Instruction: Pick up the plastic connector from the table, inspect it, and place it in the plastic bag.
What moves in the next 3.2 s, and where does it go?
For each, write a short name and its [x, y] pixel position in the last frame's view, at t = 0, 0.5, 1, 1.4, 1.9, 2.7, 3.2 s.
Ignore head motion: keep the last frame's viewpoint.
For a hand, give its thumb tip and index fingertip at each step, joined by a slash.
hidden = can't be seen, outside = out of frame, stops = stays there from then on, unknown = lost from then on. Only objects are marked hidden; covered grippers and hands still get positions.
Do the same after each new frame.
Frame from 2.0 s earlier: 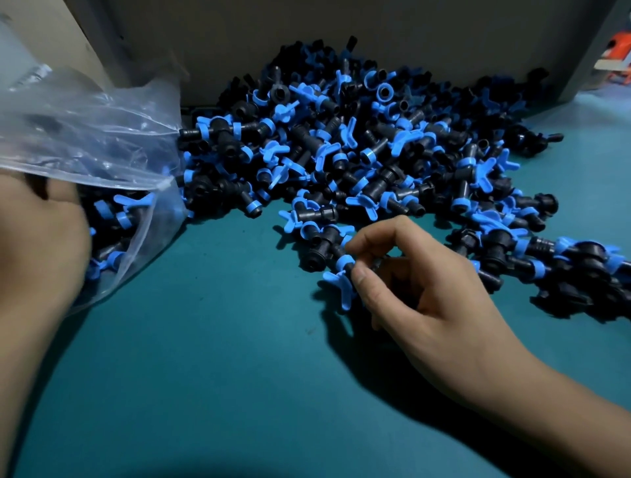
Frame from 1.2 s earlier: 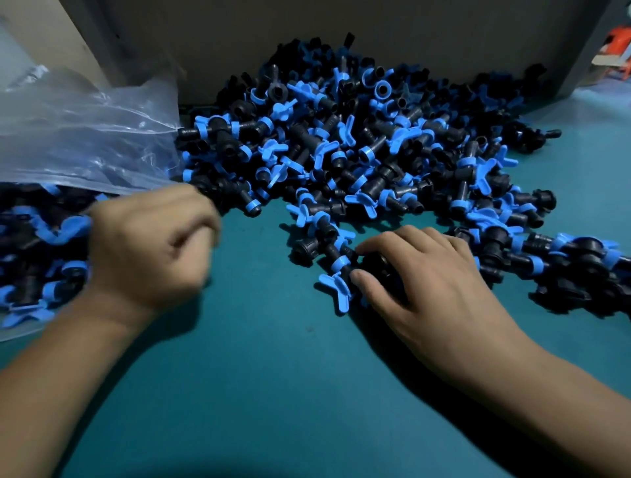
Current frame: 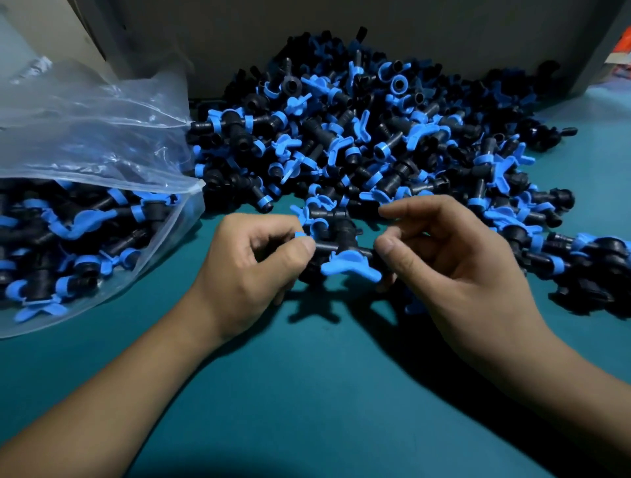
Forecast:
black and blue valve connector: [345, 252] [339, 244] [341, 241] [350, 237] [362, 261] [356, 246] [390, 237]
left hand: [310, 238]/[290, 274] [299, 229]/[293, 268] [301, 220]/[297, 260] [311, 234]/[307, 243] [330, 270]/[312, 249] [313, 218]/[299, 275] [329, 252]/[337, 234]
right hand: [386, 246]/[384, 219] [377, 266]/[377, 241] [387, 245]/[388, 229] [377, 254]/[391, 238] [417, 293]/[411, 293] [398, 236]/[396, 243] [428, 206]/[432, 248]

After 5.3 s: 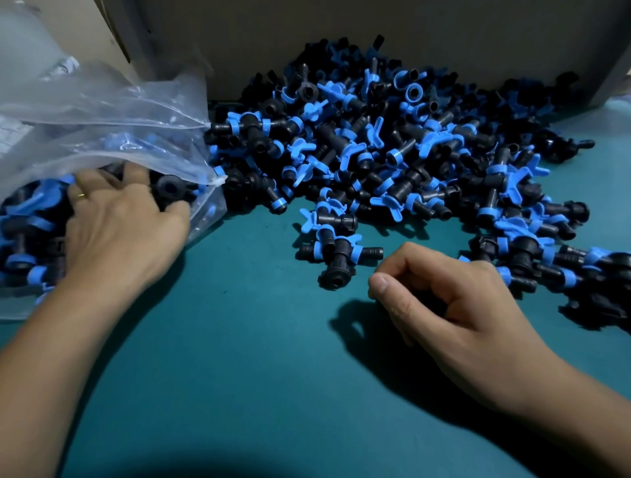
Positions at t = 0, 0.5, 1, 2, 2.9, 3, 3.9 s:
black and blue valve connector: hidden hidden hidden [409, 289] [370, 259] [370, 255] [353, 258]
black and blue valve connector: [327, 221] [327, 221] [327, 221] [339, 203] [336, 198] stops
right hand: [374, 281]/[386, 303] [372, 285]/[382, 306] [374, 282]/[385, 300] [370, 298]/[375, 272] [370, 271]/[374, 250] [373, 265]/[370, 242] [384, 259]/[383, 249]

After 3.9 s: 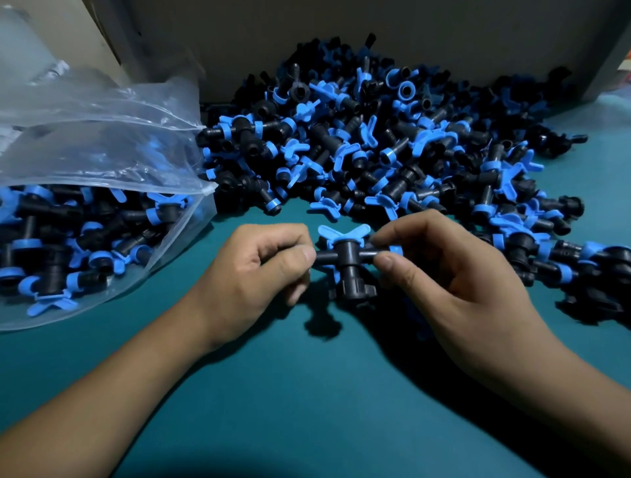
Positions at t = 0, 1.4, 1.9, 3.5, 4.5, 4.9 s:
clear plastic zip bag: [104, 187] [104, 187] [104, 187] hidden [89, 191] [89, 191]
black and blue valve connector: [348, 258] [359, 272] [345, 259] hidden hidden hidden
black and blue valve connector: [422, 317] [422, 317] [422, 317] [422, 317] [422, 317] [396, 286]
left hand: [311, 248]/[294, 281] [329, 251]/[303, 312] [310, 252]/[309, 266] unknown
right hand: [379, 259]/[378, 249] [398, 233]/[406, 274] [381, 258]/[393, 249] unknown

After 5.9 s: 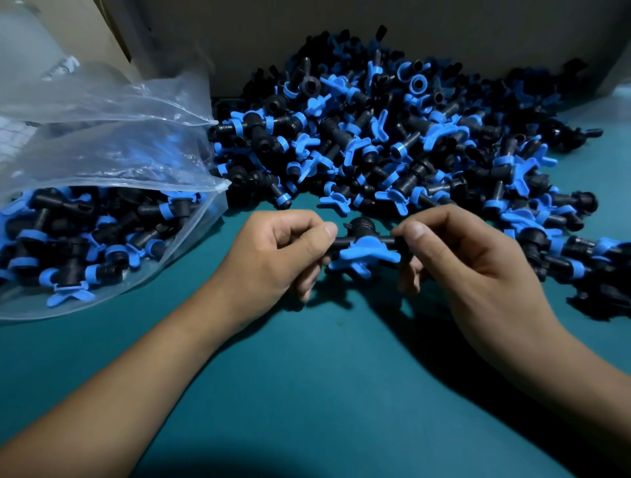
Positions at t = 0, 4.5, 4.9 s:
left hand: [331, 227]/[320, 264] [180, 180]/[169, 211] [295, 229]/[287, 246]
right hand: [413, 231]/[401, 247] [416, 247]/[425, 214] [423, 261]/[435, 251]

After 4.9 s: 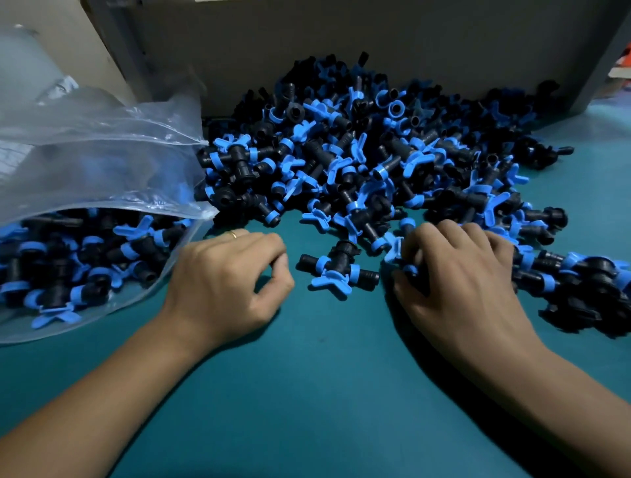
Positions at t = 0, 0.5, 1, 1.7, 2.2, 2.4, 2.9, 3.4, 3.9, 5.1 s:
black and blue valve connector: [338, 268] [328, 262] [318, 257] [270, 255] stops
black and blue valve connector: [412, 256] [405, 250] [375, 241] [370, 244] [367, 256] [362, 253] [357, 250] [359, 241] [357, 244] [355, 252]
left hand: [277, 247]/[270, 263] [373, 284]/[390, 258] [337, 260]/[344, 224] [355, 260]/[350, 253] [369, 272]/[353, 253] [360, 267]/[345, 247] [348, 253]/[346, 230] [332, 233]/[327, 235] [327, 233]/[323, 238] [323, 268]/[315, 261]
right hand: [402, 276]/[412, 266] [420, 276]/[410, 255] [392, 250]/[395, 229] [384, 254]/[382, 253] [372, 266]/[372, 259] [391, 251]/[395, 249] [392, 253]/[390, 235] [399, 236]/[397, 237] [398, 243]/[394, 241] [389, 273]/[398, 256]

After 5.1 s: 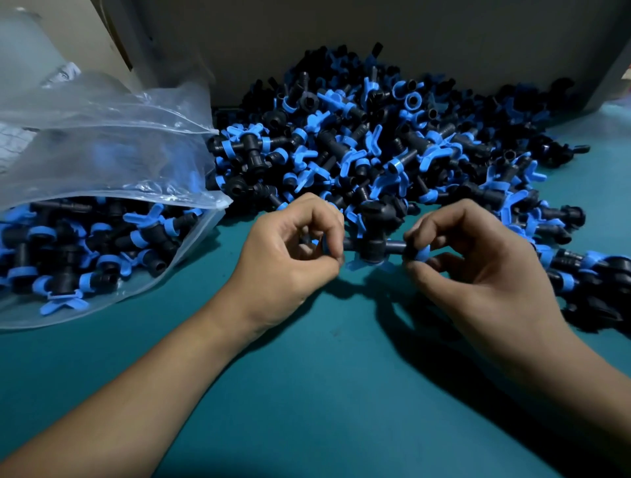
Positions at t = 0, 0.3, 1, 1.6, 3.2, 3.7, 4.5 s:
clear plastic zip bag: [115, 197] [115, 197] [115, 197] [115, 197] [101, 202] [88, 191] [75, 192]
black and blue valve connector: [373, 245] [374, 248] [377, 257] [379, 247] hidden hidden hidden
left hand: [339, 262]/[332, 253] [341, 264]/[335, 257] [344, 264]/[343, 259] [348, 242]/[346, 241] outside [29, 236]/[22, 194] [95, 167]/outside
right hand: [405, 268]/[418, 251] [409, 274]/[419, 253] [397, 274]/[418, 259] [414, 243]/[418, 237] [356, 303]/[365, 323] [373, 286]/[370, 293] [372, 285]/[370, 293]

